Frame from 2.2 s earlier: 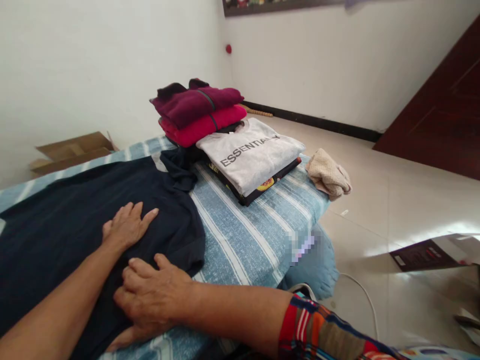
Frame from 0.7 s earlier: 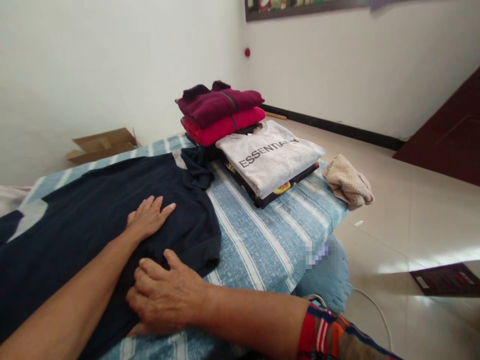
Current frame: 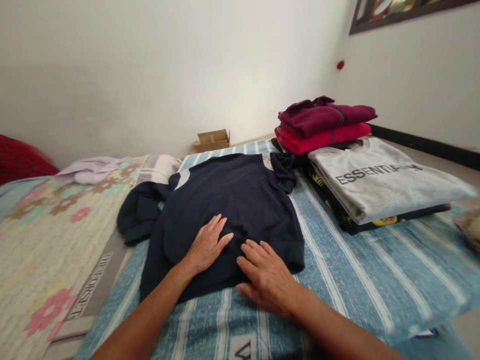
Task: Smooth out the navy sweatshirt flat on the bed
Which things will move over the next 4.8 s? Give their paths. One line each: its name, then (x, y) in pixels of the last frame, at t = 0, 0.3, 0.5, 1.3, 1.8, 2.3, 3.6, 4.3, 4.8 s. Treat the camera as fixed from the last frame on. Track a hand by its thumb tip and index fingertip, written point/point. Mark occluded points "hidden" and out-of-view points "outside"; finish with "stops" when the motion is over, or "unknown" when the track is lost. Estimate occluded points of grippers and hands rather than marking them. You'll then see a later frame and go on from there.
navy sweatshirt: (223, 205) (223, 205) (223, 205) (226, 217) (225, 218) (229, 216) stops
left hand: (230, 234)/(227, 220) (226, 241)/(225, 226) (207, 244)/(208, 232) (158, 240)/(151, 249) (160, 257)/(153, 263) unknown
right hand: (239, 284)/(238, 260) (281, 239)/(283, 231) (286, 234)/(290, 234) (294, 207)/(295, 213) (294, 211)/(296, 216) (292, 212)/(297, 215) (289, 252)/(292, 256) (295, 263)/(294, 271) (302, 264)/(304, 276)

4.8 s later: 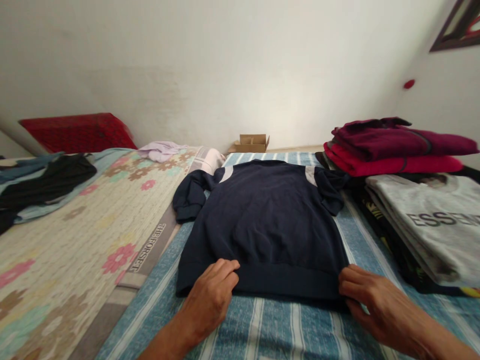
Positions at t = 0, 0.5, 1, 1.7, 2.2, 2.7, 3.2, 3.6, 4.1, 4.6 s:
navy sweatshirt: (266, 215) (263, 218) (257, 210) stops
left hand: (226, 282)/(237, 288) (223, 290)/(235, 294) (269, 265)/(275, 246) (271, 273)/(283, 260) (273, 236)/(278, 237) (280, 187)/(281, 185) (280, 183)/(281, 185) (262, 162)/(263, 165) (280, 179)/(282, 179) (278, 183)/(280, 185)
right hand: (350, 298)/(352, 313) (347, 305)/(345, 317) (337, 300)/(337, 304) (276, 196)/(279, 191) unknown

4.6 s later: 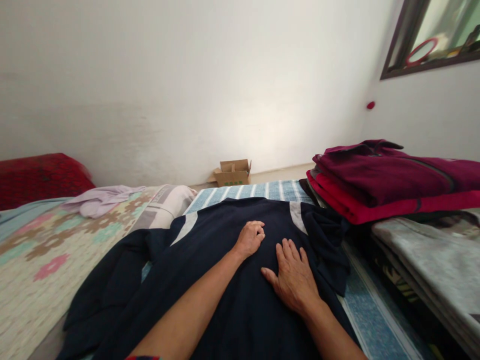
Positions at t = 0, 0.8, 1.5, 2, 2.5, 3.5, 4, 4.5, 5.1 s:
left hand: (262, 235)/(265, 238) (266, 216)/(256, 206) (271, 215)/(262, 204) (287, 226)/(277, 213) (306, 247)/(295, 232) (312, 299)/(300, 267) (303, 330)/(290, 288) (297, 350)/(286, 306) (301, 353)/(287, 305)
right hand: (265, 266)/(277, 245) (264, 266)/(278, 244) (264, 264)/(277, 242) (270, 266)/(294, 240) (282, 335)/(306, 282) outside/(323, 303) outside/(322, 312) outside/(322, 316) outside/(321, 319)

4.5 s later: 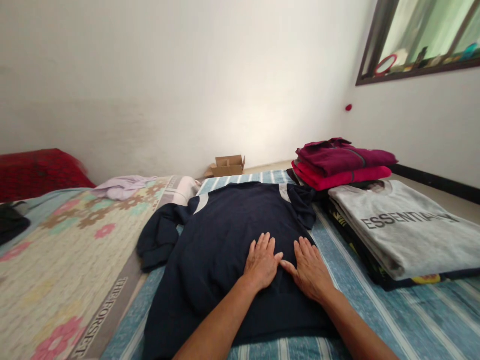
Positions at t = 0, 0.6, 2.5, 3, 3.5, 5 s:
left hand: (281, 253)/(275, 240) (282, 255)/(275, 240) (237, 207)/(230, 204) (231, 203)/(222, 202) (228, 201)/(218, 200) (271, 209)/(262, 201)

